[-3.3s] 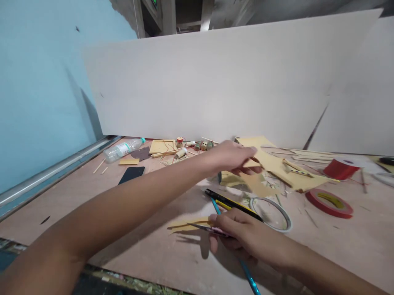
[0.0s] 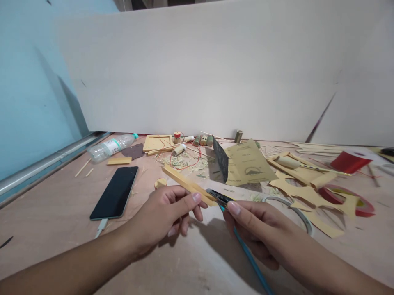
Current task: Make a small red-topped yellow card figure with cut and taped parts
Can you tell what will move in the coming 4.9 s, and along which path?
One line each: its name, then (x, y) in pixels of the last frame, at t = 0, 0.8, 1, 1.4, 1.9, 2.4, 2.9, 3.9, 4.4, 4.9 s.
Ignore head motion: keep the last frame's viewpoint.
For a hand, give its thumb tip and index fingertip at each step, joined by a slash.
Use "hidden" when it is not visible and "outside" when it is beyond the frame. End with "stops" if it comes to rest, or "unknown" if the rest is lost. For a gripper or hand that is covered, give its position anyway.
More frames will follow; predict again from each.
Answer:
narrow yellow card strip: (188, 185) (190, 186) (191, 187) (193, 190) (193, 189) (197, 199) (199, 212) (200, 214) (205, 224) (204, 219)
small pink-handled scissors: (230, 207) (230, 207) (228, 209) (228, 210) (229, 207) (227, 212) (230, 227) (230, 225) (230, 218) (233, 209)
left hand: (203, 190)/(201, 216) (204, 193)/(203, 217) (204, 194)/(203, 218) (207, 199)/(204, 221) (206, 199)/(204, 220) (207, 209)/(200, 224) (210, 227)/(186, 244) (210, 230)/(184, 248) (217, 247)/(200, 264) (216, 239)/(201, 263)
right hand: (222, 200)/(233, 232) (223, 199)/(233, 230) (222, 201)/(234, 233) (220, 204)/(238, 235) (225, 199)/(232, 230) (225, 204)/(241, 240) (224, 216)/(249, 251) (226, 218)/(253, 250) (206, 237)/(221, 241) (211, 226)/(220, 228)

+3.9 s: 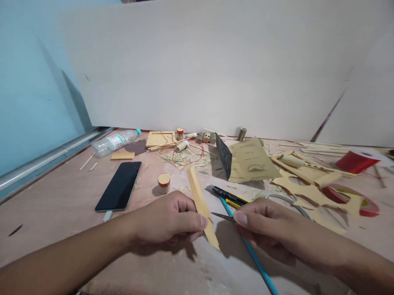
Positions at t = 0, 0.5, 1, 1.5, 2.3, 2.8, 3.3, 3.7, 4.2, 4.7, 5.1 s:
narrow yellow card strip: (203, 208) (208, 217) (207, 213) (209, 216) (211, 217) (217, 231) (223, 222) (216, 234) (218, 233) (208, 240) (205, 252)
small pink-handled scissors: (233, 219) (233, 212) (237, 205) (235, 211) (253, 196) (245, 225) (251, 209) (249, 213) (252, 209) (257, 200) (251, 191)
left hand: (212, 223)/(186, 240) (219, 240)/(202, 255) (218, 232)/(203, 254) (220, 236)/(204, 257) (228, 239)/(212, 265) (236, 236)/(216, 255) (220, 209)/(211, 219) (216, 195)/(210, 208) (208, 193)/(207, 200) (208, 201)/(206, 191) (205, 223)/(203, 215)
right hand: (228, 212)/(254, 243) (209, 230)/(222, 234) (214, 220)/(222, 222) (211, 226)/(224, 230) (227, 195)/(236, 208) (218, 231)/(229, 235) (217, 210)/(242, 221) (215, 220)/(234, 228) (218, 217)/(232, 225) (232, 183)/(235, 203) (241, 184)/(253, 202)

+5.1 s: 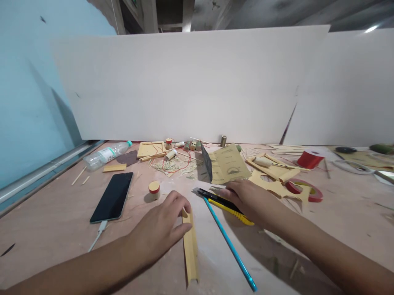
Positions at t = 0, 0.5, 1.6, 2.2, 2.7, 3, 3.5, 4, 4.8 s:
narrow yellow card strip: (190, 246) (190, 248) (186, 238) (185, 227) stops
blue pencil: (227, 240) (227, 240) (213, 224) (226, 211) (230, 207) (233, 204) (229, 202) stops
left hand: (191, 222)/(189, 215) (193, 247)/(195, 230) (182, 253)/(191, 237) (184, 261)/(193, 231) (186, 258)/(192, 232) (189, 256)/(191, 233) (177, 247)/(191, 233) (181, 247)/(192, 234) (184, 264)/(190, 236)
right hand: (220, 186)/(231, 201) (214, 213)/(213, 208) (214, 213)/(208, 216) (189, 202)/(190, 207) unknown

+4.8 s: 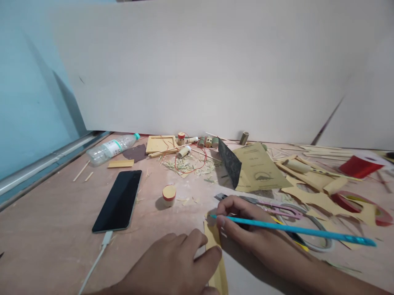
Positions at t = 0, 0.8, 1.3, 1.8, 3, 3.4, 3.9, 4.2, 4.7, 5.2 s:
left hand: (206, 293)/(212, 255) (208, 283)/(214, 252) (220, 281)/(215, 251) (207, 290)/(215, 260) (207, 292)/(218, 258) (209, 290)/(217, 260) (210, 290)/(212, 269) (208, 292)/(211, 271) (208, 285)/(213, 270) (204, 277)/(210, 293)
right hand: (216, 213)/(220, 219) (219, 221)/(228, 231) (217, 220)/(228, 233) (219, 219)/(229, 230) (217, 220)/(228, 233) (218, 221)/(227, 233) (219, 221)/(228, 233) (219, 223)/(230, 235) (216, 231)/(230, 243) (218, 236)/(233, 245)

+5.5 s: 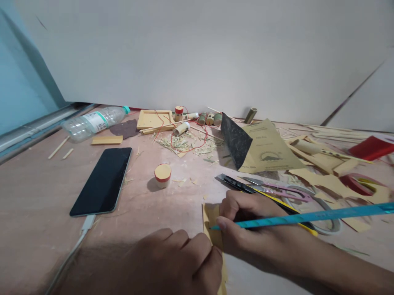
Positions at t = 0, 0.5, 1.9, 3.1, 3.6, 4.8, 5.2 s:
left hand: (193, 259)/(205, 273) (203, 262)/(206, 272) (203, 269)/(207, 270) (196, 274)/(206, 272) (222, 286)/(209, 240) (200, 261)/(213, 252) unknown
right hand: (218, 218)/(234, 230) (220, 203)/(230, 218) (215, 207)/(224, 219) (217, 207)/(226, 220) (214, 207)/(225, 221) (213, 211)/(227, 225) (212, 214)/(229, 227)

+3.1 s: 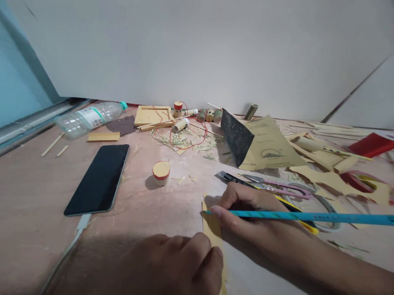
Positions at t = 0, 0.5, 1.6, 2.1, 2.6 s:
left hand: (195, 273)/(205, 270) (221, 286)/(209, 238) (199, 260)/(212, 250) unknown
right hand: (216, 205)/(226, 218) (214, 205)/(225, 219) (212, 209)/(227, 223) (212, 213)/(229, 225) (214, 216)/(233, 228)

